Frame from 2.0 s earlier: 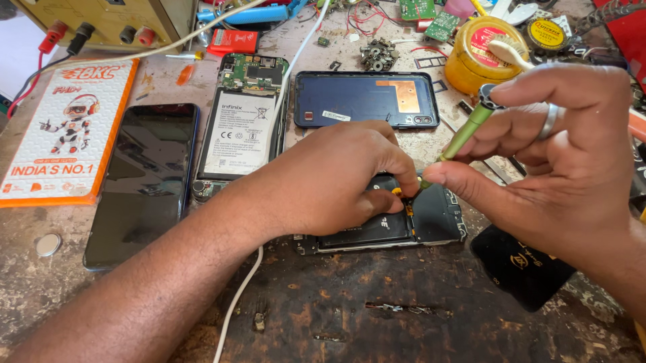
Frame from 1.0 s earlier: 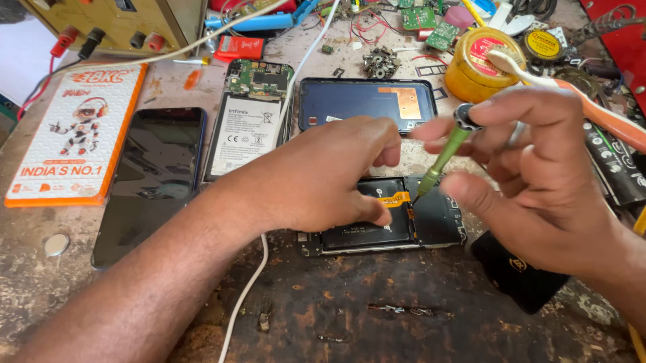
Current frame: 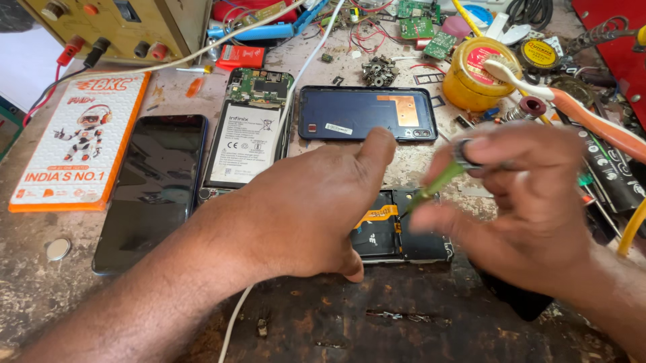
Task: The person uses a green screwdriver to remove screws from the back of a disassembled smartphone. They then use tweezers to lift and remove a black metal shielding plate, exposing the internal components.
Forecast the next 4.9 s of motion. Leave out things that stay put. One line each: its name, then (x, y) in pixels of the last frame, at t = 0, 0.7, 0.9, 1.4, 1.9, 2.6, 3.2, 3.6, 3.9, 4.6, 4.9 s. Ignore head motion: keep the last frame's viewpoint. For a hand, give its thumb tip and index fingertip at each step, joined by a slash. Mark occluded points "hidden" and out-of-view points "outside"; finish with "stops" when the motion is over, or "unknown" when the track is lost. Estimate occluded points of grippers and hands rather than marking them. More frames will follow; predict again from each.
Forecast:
green screwdriver: (438, 184) (431, 190) (463, 161) (512, 117) (506, 139) (449, 215) (444, 235) (455, 252) (446, 240) (466, 249) (481, 247)
opened smartphone with black battery and orange ribbon cable: (371, 228) (369, 233) (369, 233) (405, 238) (405, 238) (374, 229) (370, 230) (372, 231) (375, 233) (384, 230) (391, 230)
left hand: (356, 277)/(370, 168) (391, 233)/(393, 217) (394, 225)/(393, 216) (397, 222)/(391, 212) (360, 167)/(368, 154) (391, 277)/(405, 239) (383, 277)/(402, 245) (385, 277)/(400, 250) (393, 272)/(401, 248) (402, 268)/(406, 250) (400, 262)/(403, 251)
right hand: (424, 224)/(483, 144) (425, 211)/(474, 144) (463, 172)/(498, 117) (483, 141)/(480, 124) (472, 144)/(537, 62) (451, 228)/(485, 148) (427, 263)/(468, 189) (447, 243)/(491, 191) (460, 246)/(485, 197) (464, 258)/(492, 199) (450, 274)/(509, 192)

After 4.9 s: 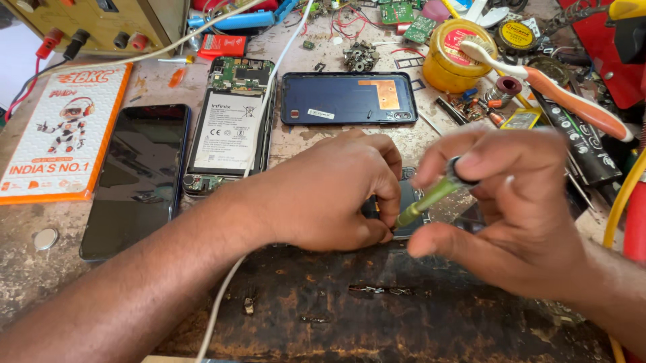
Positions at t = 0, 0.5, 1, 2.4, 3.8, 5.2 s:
green screwdriver: (428, 199) (525, 126) (484, 150) (436, 186) (436, 186) hidden
opened smartphone with black battery and orange ribbon cable: (369, 207) (394, 207) (394, 207) (361, 167) (388, 184) (385, 199)
black shielding plate: (409, 200) (409, 200) (409, 200) (392, 111) (409, 110) (411, 117)
metal tweezers: (452, 112) (452, 112) hidden (515, 81) (615, 90) (585, 146)
left hand: (380, 238)/(383, 228) (374, 236)/(379, 232) (397, 175)/(382, 158) (403, 195)/(348, 121) (412, 163)/(406, 109) (411, 165)/(402, 79)
right hand: (424, 245)/(474, 160) (492, 142)/(566, 59) (454, 157)/(460, 85) (526, 85)/(528, 42) (523, 105)/(555, 73) (519, 164)/(562, 123)

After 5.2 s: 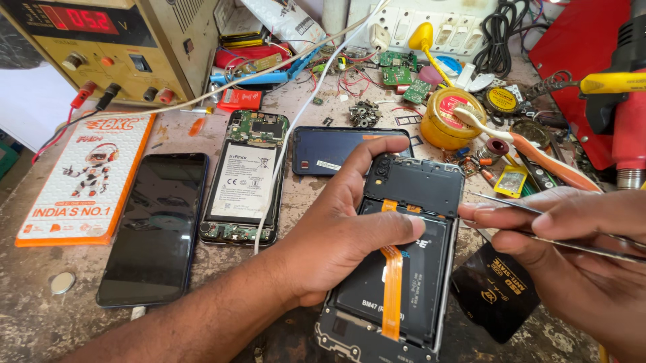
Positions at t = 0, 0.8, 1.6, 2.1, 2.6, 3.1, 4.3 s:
opened smartphone with black battery and orange ribbon cable: (394, 260) (416, 258) (401, 274) (400, 273) (403, 278) (413, 267) (376, 278)
black shielding plate: (416, 186) (417, 178) (430, 197) (425, 194) (434, 198) (483, 185) (457, 212)
metal tweezers: (565, 230) (553, 264) (508, 281) (509, 287) (510, 293) (523, 283) (574, 191)
left hand: (416, 230)/(406, 147) (419, 226)/(398, 142) (418, 225)/(421, 171) (423, 216)/(418, 171) (430, 240)/(418, 177) (430, 244)/(401, 153) (401, 257)/(402, 215)
right hand: (511, 232)/(545, 203) (491, 250)/(534, 245) (474, 284)/(496, 294) (504, 270)/(528, 229) (467, 225)/(493, 213) (494, 228)/(516, 227) (503, 169)/(482, 161)

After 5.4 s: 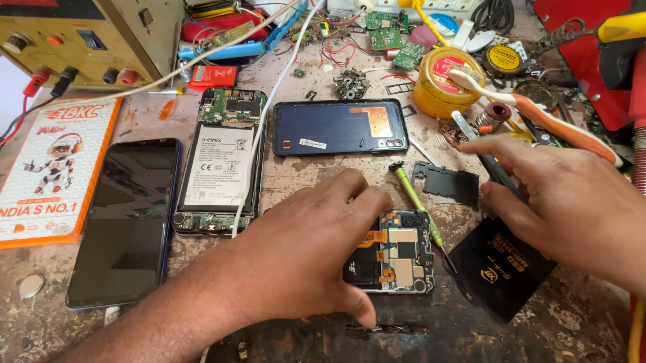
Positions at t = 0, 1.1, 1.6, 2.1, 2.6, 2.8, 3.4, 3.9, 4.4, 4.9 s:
opened smartphone with black battery and orange ribbon cable: (358, 254) (360, 258) (355, 260) (337, 261) (343, 265) stops
black shielding plate: (446, 184) (449, 180) (450, 192) (440, 200) (440, 200) (440, 200) hidden hidden hidden hidden
left hand: (366, 326)/(384, 210) (371, 310)/(387, 214) (368, 311)/(383, 192) (363, 252)/(363, 217) (371, 226)/(372, 222) (377, 226)/(377, 221) (377, 233)/(372, 233) (377, 238)/(370, 233) (371, 214)/(372, 213) (370, 213)/(374, 207)
right hand: (483, 191)/(467, 145) (460, 207)/(482, 174) (454, 181)/(477, 167) (444, 168)/(452, 162) (441, 174)/(447, 165) (448, 174)/(444, 166) (446, 168)/(444, 159) (451, 165)/(444, 156) (450, 164)/(440, 156) (447, 170)/(440, 157)

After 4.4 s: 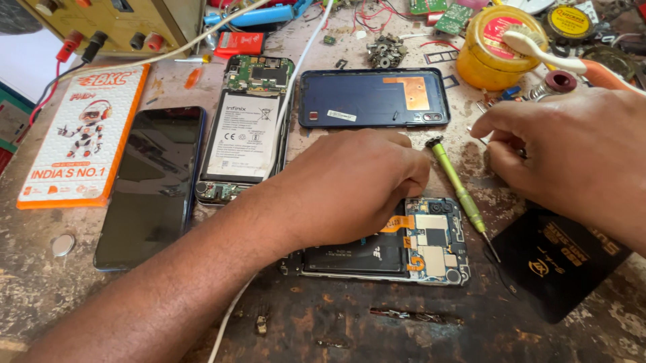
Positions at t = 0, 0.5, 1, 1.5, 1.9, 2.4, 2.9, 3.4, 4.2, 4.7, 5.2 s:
left hand: (404, 191)/(405, 190) (403, 190)/(407, 185) (396, 202)/(413, 193) (386, 205)/(393, 211) (393, 211)/(381, 212) (384, 258)/(399, 254) (409, 297)/(405, 284) (402, 290)/(399, 274) (439, 298)/(416, 264) (427, 279)/(418, 267) (383, 282)/(419, 251)
right hand: (497, 140)/(485, 132) (492, 148)/(485, 133) (493, 148)/(485, 133) (495, 145)/(485, 132) (494, 144)/(483, 131) (488, 150)/(485, 134) (489, 148)/(486, 133) (498, 146)/(490, 133) (491, 146)/(486, 132) stops

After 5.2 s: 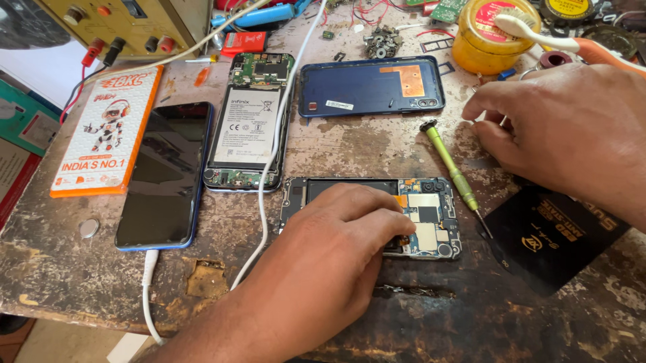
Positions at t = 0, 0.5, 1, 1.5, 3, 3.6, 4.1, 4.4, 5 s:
left hand: (374, 255)/(407, 224) (371, 256)/(420, 228) (385, 222)/(386, 218) (392, 241)/(385, 235) (388, 232)/(385, 226) (390, 198)/(382, 200) (385, 222)/(376, 210) (381, 208)/(381, 193) (383, 185)/(376, 175)
right hand: (482, 127)/(479, 114) (482, 125)/(478, 115) (482, 122)/(477, 113) (484, 124)/(479, 114) (485, 126)/(480, 112) (484, 124)/(480, 114) (486, 124)/(480, 111) (485, 124)/(481, 114) (408, 202)/(414, 180)

